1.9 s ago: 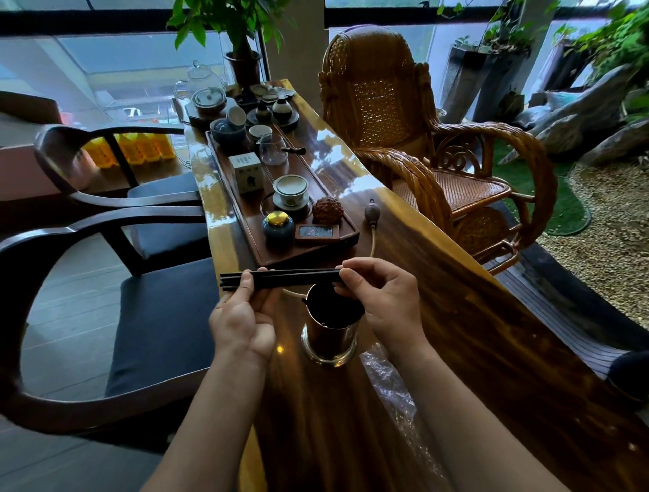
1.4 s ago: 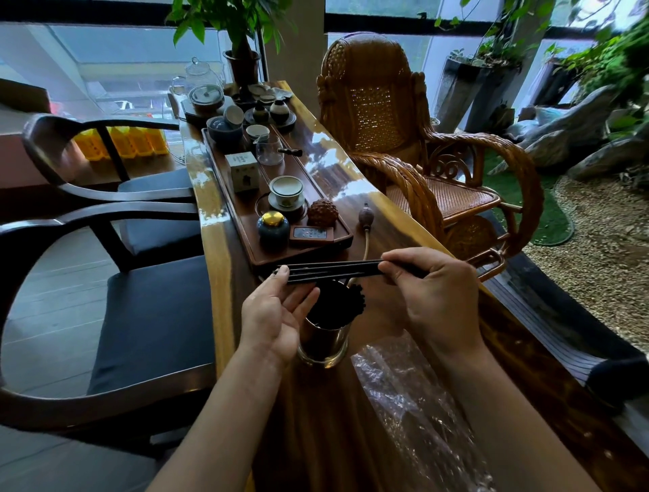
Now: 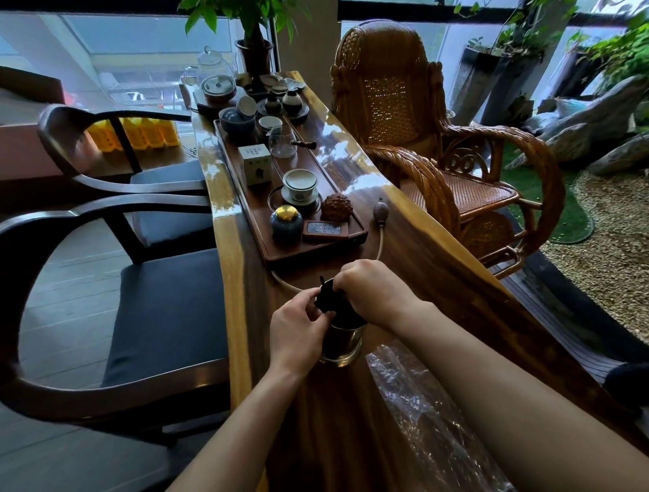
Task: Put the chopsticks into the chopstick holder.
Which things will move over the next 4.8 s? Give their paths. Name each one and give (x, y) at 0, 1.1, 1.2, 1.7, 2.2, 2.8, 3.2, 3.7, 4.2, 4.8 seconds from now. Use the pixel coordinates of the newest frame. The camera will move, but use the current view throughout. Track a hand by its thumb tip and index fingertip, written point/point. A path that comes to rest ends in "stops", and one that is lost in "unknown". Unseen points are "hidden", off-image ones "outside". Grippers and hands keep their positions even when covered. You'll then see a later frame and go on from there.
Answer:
bunch of black chopsticks: (333, 296) (352, 294) (353, 290) (350, 286) (350, 281) (348, 282) (347, 292) stops
left hand: (332, 309)/(323, 282) (343, 311)/(335, 280) (344, 310)/(337, 280) (347, 305)/(329, 268) (347, 295)/(343, 274) (340, 287)/(335, 268) (326, 295)/(306, 266) (326, 287)/(325, 272) (332, 280)/(329, 273) (327, 301)/(312, 268)
right hand: (343, 293)/(335, 290) (349, 315)/(358, 292) (350, 314)/(357, 289) (345, 310)/(354, 285) (345, 298)/(348, 279) (340, 288)/(347, 261) (373, 307)/(387, 272) (359, 288)/(361, 279) (357, 286)/(362, 267) (361, 330)/(364, 302)

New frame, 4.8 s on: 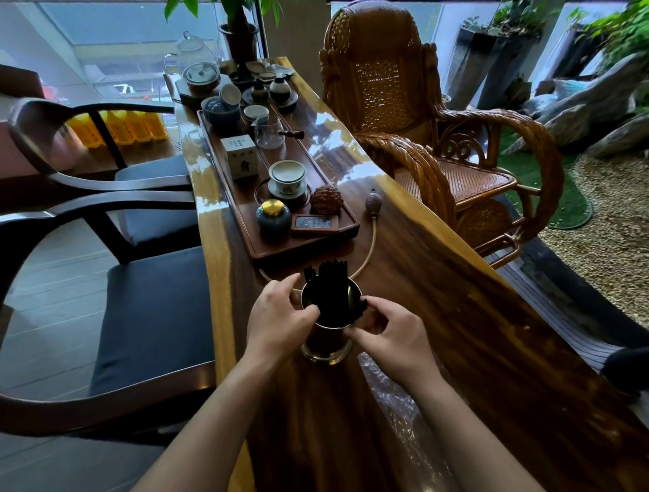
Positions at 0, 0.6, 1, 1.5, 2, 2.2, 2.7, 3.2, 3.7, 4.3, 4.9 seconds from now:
left hand: (313, 302)/(296, 267) (309, 298)/(298, 268) (316, 293)/(300, 276) (324, 307)/(291, 274) (318, 299)/(292, 270) (316, 287)/(291, 264) (314, 288)/(293, 265) (315, 295)/(295, 271) (348, 312)/(328, 302) (311, 271)/(306, 270) (306, 284)/(304, 279)
right hand: (349, 332)/(352, 302) (314, 292)/(318, 277) (339, 301)/(338, 294) (332, 293)/(351, 267) (339, 290)/(353, 264) (349, 292)/(359, 278) (344, 285)/(344, 272) (343, 288)/(347, 278) (363, 291)/(361, 287) (364, 295)/(363, 288) (355, 290)/(360, 270)

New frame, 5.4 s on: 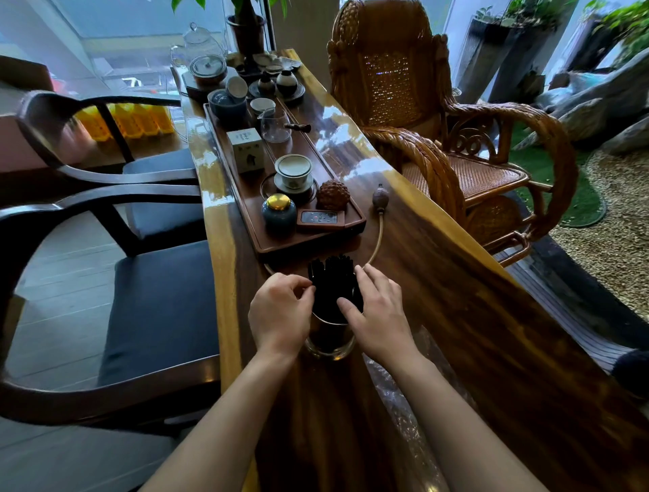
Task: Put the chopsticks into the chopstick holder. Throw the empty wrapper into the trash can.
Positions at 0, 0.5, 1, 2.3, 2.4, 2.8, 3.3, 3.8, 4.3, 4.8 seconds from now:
left hand: (312, 284)/(311, 279) (308, 289)/(294, 259) (327, 300)/(313, 246) (318, 308)/(301, 268) (317, 308)/(299, 267) (320, 312)/(296, 275) (327, 307)/(304, 269) (321, 310)/(299, 273) (316, 350)/(304, 318) (401, 447)/(370, 418)
right hand: (342, 295)/(360, 264) (341, 297)/(363, 263) (339, 293)/(358, 251) (338, 273)/(342, 276) (338, 274)/(341, 276) (352, 280)/(356, 283) (337, 290)/(359, 264) (335, 292)/(361, 266) (382, 330)/(395, 305) (469, 397)/(484, 381)

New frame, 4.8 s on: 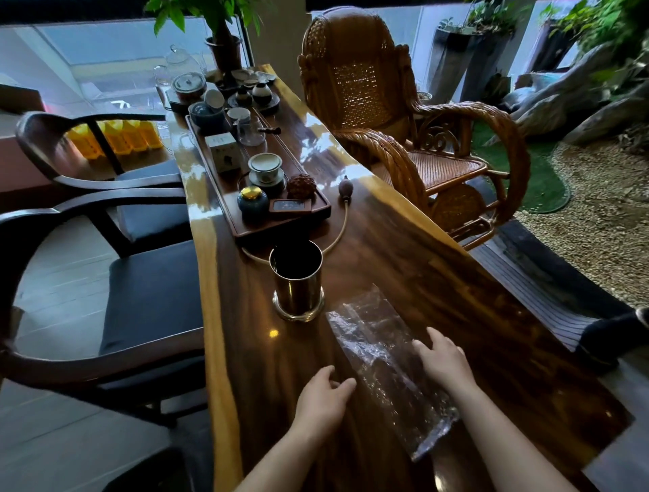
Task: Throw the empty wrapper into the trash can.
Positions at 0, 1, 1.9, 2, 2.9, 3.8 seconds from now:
clear plastic wrapper: (387, 367) (386, 370) (371, 406) (375, 399) (259, 409) outside
left hand: (351, 376)/(330, 362) (348, 374)/(348, 365) (365, 395)/(346, 351) (358, 409)/(342, 342) (239, 488)/(212, 450) outside
right hand: (414, 340)/(430, 329) (432, 381)/(427, 370) (412, 383)/(411, 358) (413, 385)/(415, 343) (292, 427)/(294, 400) (205, 408)/(224, 366)

